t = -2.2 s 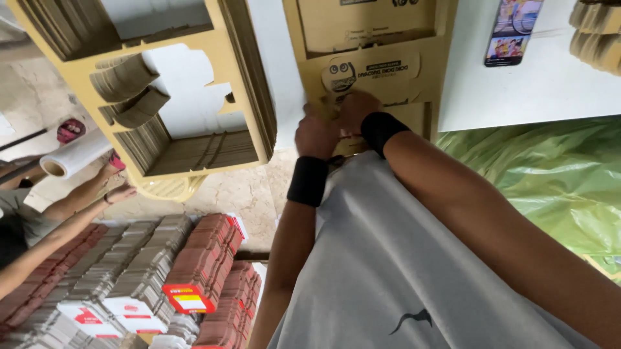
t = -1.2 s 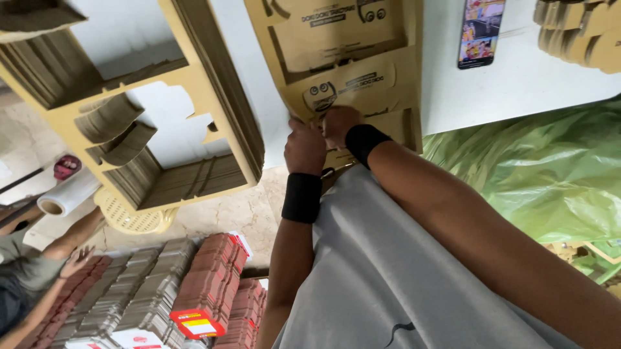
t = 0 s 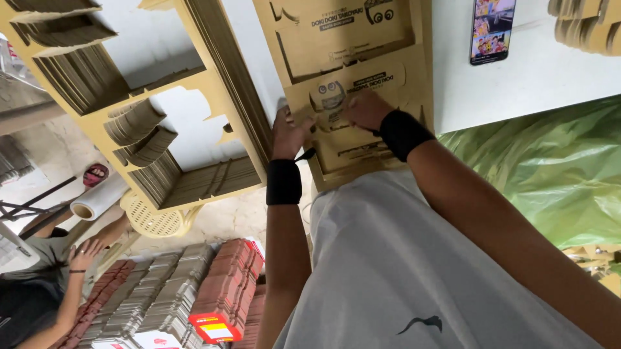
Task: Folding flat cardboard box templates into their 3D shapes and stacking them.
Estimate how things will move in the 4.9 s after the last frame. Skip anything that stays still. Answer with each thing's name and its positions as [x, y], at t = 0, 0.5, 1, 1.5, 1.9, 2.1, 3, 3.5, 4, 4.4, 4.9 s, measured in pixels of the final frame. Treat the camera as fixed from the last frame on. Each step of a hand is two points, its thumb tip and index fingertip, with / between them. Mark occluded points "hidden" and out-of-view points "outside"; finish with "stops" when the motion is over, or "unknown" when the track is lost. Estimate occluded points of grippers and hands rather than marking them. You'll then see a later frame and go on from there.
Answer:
bunch of brown die-cut cardboard sheet frames: [351, 72] [348, 68] [350, 61] [358, 57] [349, 62] [348, 67] [362, 73] stops
left hand: [317, 116]/[299, 109] [308, 71]/[292, 72] [306, 76]/[315, 83] [319, 74]/[314, 67] [296, 83]/[282, 83] [294, 95]/[275, 90] [333, 120]/[317, 112] [298, 136]/[307, 119] [315, 155]/[323, 142] [387, 151]/[384, 154] [470, 194]/[452, 152]
right hand: [340, 120]/[354, 129] [317, 96]/[337, 114] [324, 98]/[339, 113] [343, 109]/[357, 118] [315, 90]/[338, 108] [316, 92]/[335, 110] [325, 208]/[307, 187] [350, 180]/[329, 179] [350, 188]/[357, 194] [411, 112]/[395, 103] [457, 62]/[449, 62]

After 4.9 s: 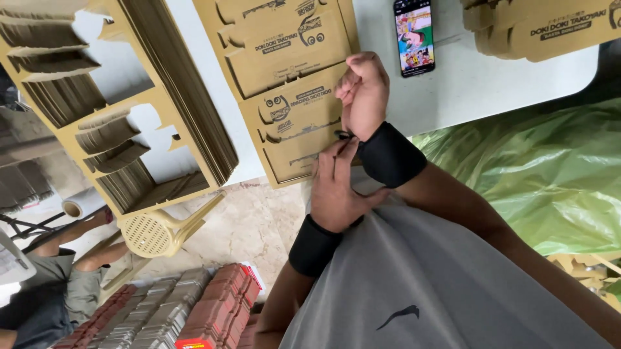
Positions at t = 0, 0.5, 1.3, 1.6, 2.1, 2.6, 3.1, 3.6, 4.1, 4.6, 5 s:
bunch of brown die-cut cardboard sheet frames: [294, 81] [294, 81] [295, 81] [294, 81] [295, 80] [291, 79] [288, 81] [287, 76] [278, 77] [292, 75] [291, 79]
left hand: [388, 184]/[355, 141] [339, 138]/[319, 117] [339, 85]/[275, 81] [338, 84]/[274, 82] [339, 84]/[276, 81] [336, 83]/[276, 80] [335, 87]/[276, 78] [331, 88]/[272, 78] [322, 99]/[273, 79] [334, 88]/[274, 76] [347, 102]/[285, 81]
right hand: [356, 64]/[351, 65] [368, 79]/[364, 73] [348, 79]/[368, 78] [345, 77]/[354, 78] [353, 80]/[357, 82] [343, 84]/[348, 85] [330, 75]/[348, 85] [328, 77]/[354, 84] [329, 97]/[354, 94] [360, 100]/[366, 91] [363, 100]/[364, 93]

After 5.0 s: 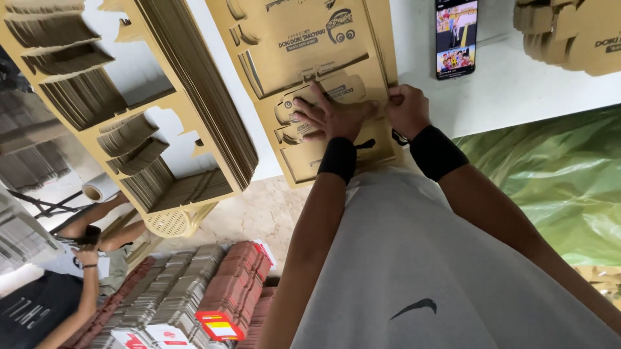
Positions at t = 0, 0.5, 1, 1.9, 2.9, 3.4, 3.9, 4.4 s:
left hand: [375, 107]/[310, 83] [377, 98]/[303, 88] [377, 101]/[310, 95] [377, 97]/[304, 92] [373, 94]/[306, 88] [373, 125]/[321, 82] [368, 115]/[324, 80] [370, 105]/[328, 78]
right hand: [390, 100]/[390, 91] [389, 99]/[391, 91] [385, 103]/[389, 105] [385, 99]/[390, 97] [389, 100]/[395, 90] [390, 111]/[398, 89] [391, 98]/[384, 118] [394, 99]/[388, 112]

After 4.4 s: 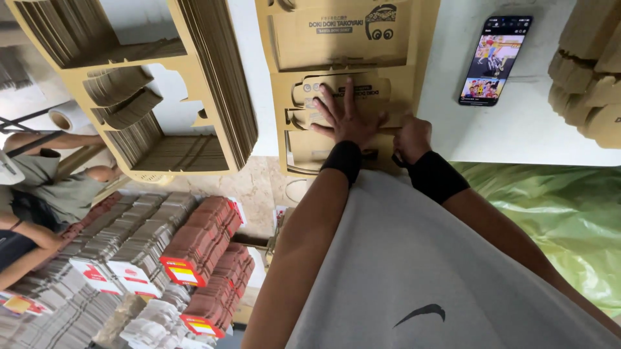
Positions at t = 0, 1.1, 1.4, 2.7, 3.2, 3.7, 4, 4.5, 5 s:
left hand: [384, 116]/[349, 77] [394, 109]/[335, 77] [392, 109]/[334, 78] [396, 112]/[333, 78] stops
right hand: [408, 115]/[399, 127] [408, 112]/[397, 129] [410, 110]/[406, 131] [404, 110]/[416, 108] [411, 114]/[410, 112] [406, 120]/[413, 106] [404, 114]/[409, 110] [398, 113]/[399, 114] [403, 113]/[412, 107]

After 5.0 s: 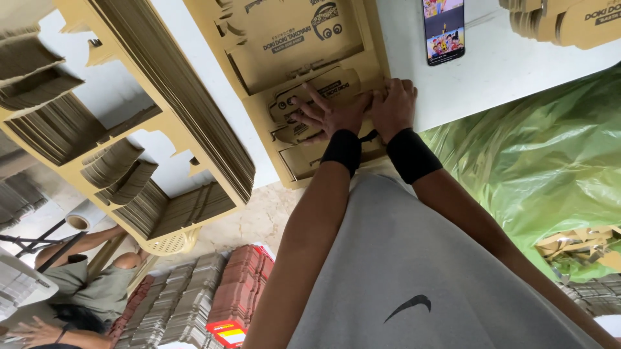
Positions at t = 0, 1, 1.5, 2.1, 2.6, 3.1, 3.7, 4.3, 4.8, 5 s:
right hand: [380, 92]/[386, 84] [380, 89]/[384, 87] [378, 96]/[383, 87] [380, 99]/[391, 76] [378, 93]/[388, 79] [381, 88]/[385, 81] [377, 93]/[384, 83] [374, 101]/[383, 97] [380, 91]/[377, 104] [378, 90]/[376, 105]

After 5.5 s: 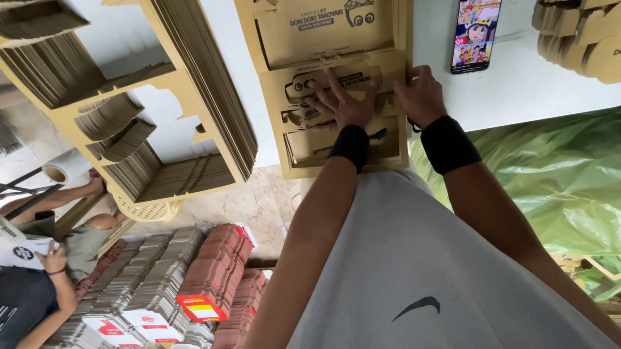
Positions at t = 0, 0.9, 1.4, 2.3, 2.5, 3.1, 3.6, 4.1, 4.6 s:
bunch of brown die-cut cardboard sheet frames: [333, 63] [329, 58] [331, 52] [319, 59] [317, 61] [322, 65] [319, 54] [341, 51] [353, 83]
left hand: [372, 80]/[324, 70] [367, 80]/[323, 70] [366, 87]/[322, 70] [285, 82]/[278, 58] [285, 78]/[275, 63] [283, 83]/[268, 68] [251, 74]/[236, 49] [258, 77]/[236, 50] [294, 116]/[284, 103]
right hand: [398, 79]/[411, 77] [387, 82]/[388, 87] [393, 65]/[389, 75] [378, 68]/[383, 93] [376, 69]/[381, 95] [382, 76]/[377, 94] [398, 61]/[395, 81] [455, 65]/[455, 93] [454, 89]/[438, 103]

